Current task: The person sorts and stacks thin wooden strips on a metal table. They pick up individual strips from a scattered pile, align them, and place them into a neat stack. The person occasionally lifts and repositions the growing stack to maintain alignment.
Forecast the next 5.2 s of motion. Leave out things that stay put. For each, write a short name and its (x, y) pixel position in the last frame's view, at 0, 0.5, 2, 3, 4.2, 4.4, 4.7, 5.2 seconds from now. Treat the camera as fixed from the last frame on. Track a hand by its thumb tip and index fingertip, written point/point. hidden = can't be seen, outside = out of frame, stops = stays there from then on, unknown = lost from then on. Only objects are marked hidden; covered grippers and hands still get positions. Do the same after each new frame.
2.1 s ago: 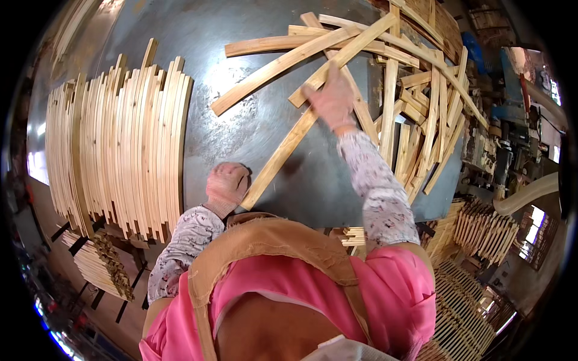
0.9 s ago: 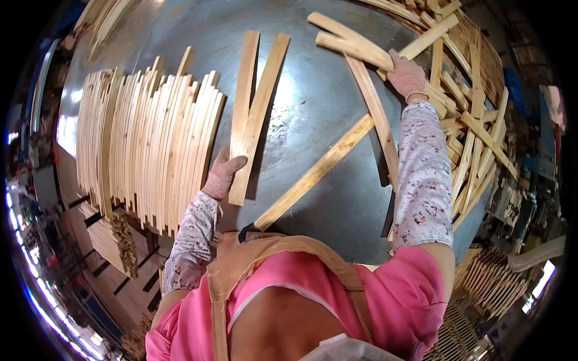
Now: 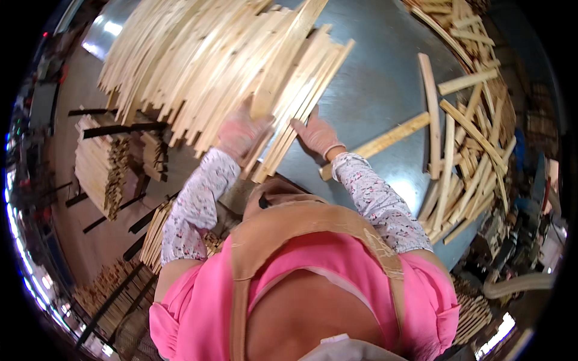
yellowish wooden strip: (379, 143) (386, 155) (343, 119) hidden hidden hidden hidden hidden
pair of wooden strips: (282, 68) (155, 62) hidden hidden hidden hidden hidden hidden
pair of pale wooden strips: (303, 108) (308, 121) hidden hidden hidden hidden hidden hidden
thin wooden strip: hidden hidden hidden (347, 59) (386, 282) (372, 279) (374, 262) hidden
bundle of wooden strips: (221, 68) (221, 68) (266, 92) (263, 87) (333, 132) (333, 132) (333, 132) (291, 120)
left hand: (269, 118)/(247, 95) (154, 80)/(146, 68) (201, 116)/(183, 104) (208, 78)/(191, 54) (356, 224)/(357, 216) (354, 227)/(355, 218) (350, 233)/(352, 224) (250, 125)/(241, 110)
right hand: (299, 118)/(322, 106) (369, 156)/(391, 155) (337, 43)/(345, 37) (302, 41)/(307, 33) (375, 277)/(372, 275) (365, 275)/(361, 273) (367, 260)/(364, 259) (340, 224)/(340, 218)

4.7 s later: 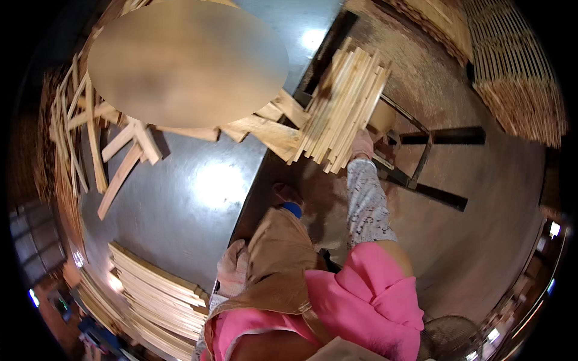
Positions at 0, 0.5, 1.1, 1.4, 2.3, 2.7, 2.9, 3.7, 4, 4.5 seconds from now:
bundle of wooden strips: (158, 298) (167, 298) (164, 294) (158, 292) (84, 317) (164, 290) (171, 290) (168, 313) (167, 295) (177, 262)
few long wooden strips: hidden hidden hidden hidden hidden (191, 274) (194, 274) (166, 286) (169, 320) (182, 360)
left hand: (246, 253)/(242, 242) (185, 309)/(180, 310) (165, 309)/(164, 305) (163, 307)/(160, 304) (114, 347)/(107, 341) (167, 317)/(159, 314) (182, 317)/(171, 313) (184, 332)/(175, 323) (186, 346)/(173, 339) outside
right hand: (359, 132)/(361, 133) (265, 229)/(263, 223) (144, 251)/(140, 230) (143, 255)/(140, 235) (62, 278)/(49, 263) (154, 249)/(141, 241) (171, 252)/(157, 245) (174, 321)/(166, 303) (158, 303)/(153, 290) (169, 267)/(176, 252)

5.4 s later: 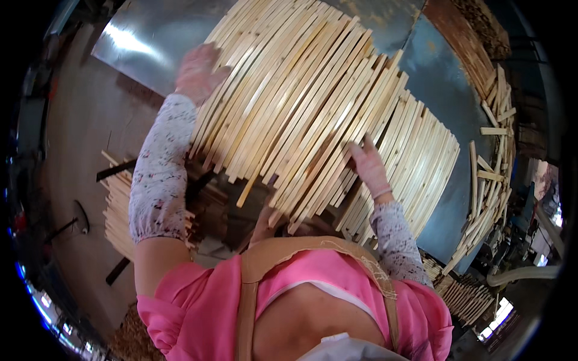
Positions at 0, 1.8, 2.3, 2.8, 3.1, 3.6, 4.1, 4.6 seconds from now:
bundle of long wooden strips: (257, 81) (157, 176) (157, 193) (166, 189) (157, 191) stops
short wooden strip: hidden hidden hidden hidden hidden hidden (329, 51) (347, 27)
left hand: (223, 74)/(215, 51) (137, 218)/(123, 204) (156, 216)/(147, 220) (154, 217)/(146, 226) (143, 195)/(128, 197) (282, 97)/(265, 97) (275, 95)/(262, 92) (305, 103)/(304, 82)
right hand: (345, 151)/(363, 133) (197, 149)/(185, 119) (180, 168)/(184, 141) (173, 166)/(177, 143) (284, 152)/(286, 132) (368, 157)/(369, 141) (347, 33)/(354, 23) (357, 5)/(355, 6)

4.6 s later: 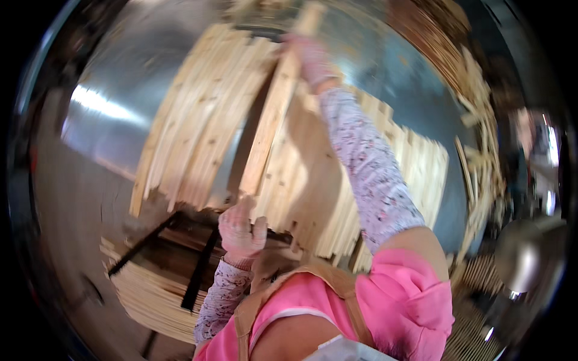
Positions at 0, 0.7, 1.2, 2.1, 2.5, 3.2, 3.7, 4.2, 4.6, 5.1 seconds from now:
bundle of wooden strips: (411, 180) (411, 180) (399, 215) (401, 206) (391, 179) (261, 139) (171, 113) (146, 125) stops
short wooden strip: (275, 104) (454, 216) (450, 230) (450, 230) (450, 230) (450, 230) (450, 230) (450, 230) (440, 234) (316, 43)
left hand: (258, 216)/(248, 196) (359, 260)/(363, 238) (360, 209)/(337, 192) (376, 200)/(356, 167) (341, 159)/(322, 105) (180, 117)/(162, 111) (117, 117)/(111, 105) (100, 102)/(92, 88) (170, 107)/(160, 83) (296, 86)/(269, 66)
right hand: (285, 47)/(284, 47) (447, 210)/(457, 208) (416, 206)/(418, 196) (422, 219)/(426, 205) (418, 195)/(425, 175) (355, 156)/(365, 152) (230, 129)/(253, 119) (366, 181)/(371, 171) (421, 258)/(426, 258) (348, 111)/(348, 98)

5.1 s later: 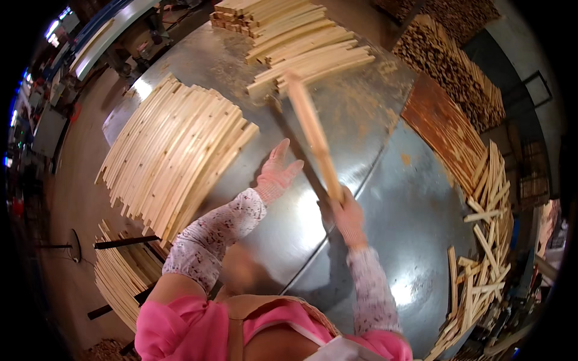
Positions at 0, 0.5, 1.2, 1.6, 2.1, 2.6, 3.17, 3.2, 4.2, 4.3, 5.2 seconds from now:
pinkish wooden strip: (452, 280) (452, 280) (452, 280) (452, 280) (452, 280) (447, 284) (441, 289) (441, 289) (433, 286) (433, 286) hidden
short wooden strip: (313, 135) (270, 68) hidden hidden hidden hidden hidden hidden hidden hidden hidden
knotty wooden strip: hidden (330, 73) (355, 96) (344, 178) (255, 262) (180, 177) hidden hidden hidden hidden hidden
long pale wooden strip: hidden hidden hidden hidden hidden hidden hidden hidden (480, 202) (474, 192) (352, 252)
pale wooden strip: hidden hidden hidden hidden hidden hidden (479, 288) (479, 288) (466, 281) (465, 282) (427, 293)
left hand: (297, 165)/(283, 141) (305, 86)/(295, 87) (304, 81)/(290, 73) (317, 176)/(315, 166) (226, 226)/(245, 203) (162, 178)/(149, 162) (342, 304)/(350, 288) (352, 309)/(360, 293) (478, 207)/(473, 195) (473, 194)/(469, 185) (328, 270)/(323, 250)
right hand: (331, 198)/(339, 187) (306, 101)/(311, 103) (371, 144)/(377, 144) (344, 220)/(343, 214) (300, 269)/(271, 270) (312, 303)/(305, 304) (441, 318)/(453, 314) (443, 318)/(455, 314) (475, 275)/(472, 275) (474, 275)/(472, 273) (425, 292)/(423, 291)

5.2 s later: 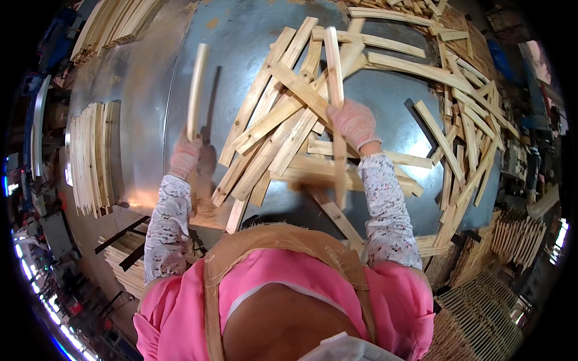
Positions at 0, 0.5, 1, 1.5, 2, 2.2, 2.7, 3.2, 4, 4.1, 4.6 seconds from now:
long pale wooden strip: (194, 108) (193, 157) (188, 171) (126, 151) (109, 161) (106, 161) hidden hidden hidden hidden hidden
pale wooden strip: (337, 108) (205, 152) (201, 166) (136, 144) hidden hidden hidden hidden hidden hidden hidden
flat wooden strip: (307, 95) (305, 130) (255, 117) (239, 176) (246, 182) (246, 168) (246, 154) (246, 154) (246, 154) (246, 154) (252, 150)
reddish wooden strip: hidden hidden hidden (227, 150) (243, 149) (253, 152) (268, 132) stops
pair of wooden strips: (262, 90) (262, 90) (262, 90) (262, 90) (262, 90) (262, 90) (236, 93) (211, 94) (209, 129) (206, 130) (202, 134)
pair of pale wooden strips: hidden hidden hidden (283, 93) (283, 93) (283, 93) (283, 93) (301, 92) (193, 140) (190, 140) (186, 145)
left hand: (204, 138)/(196, 125) (207, 141)/(215, 139) (183, 149)/(203, 148) (144, 165)/(130, 157) (126, 171)/(114, 161) (178, 178)/(167, 163) (242, 143)/(222, 120) (205, 143)/(190, 122) (194, 176)/(199, 163) (193, 181)/(188, 164) (193, 183)/(174, 160)
right hand: (329, 108)/(339, 112) (298, 146)/(305, 120) (249, 122)/(261, 121) (225, 189)/(243, 168) (236, 162)/(258, 144) (254, 162)/(268, 146) (296, 98)/(321, 75) (314, 125)/(318, 118) (191, 178)/(210, 157) (192, 180)/(208, 159) (248, 194)/(268, 176)

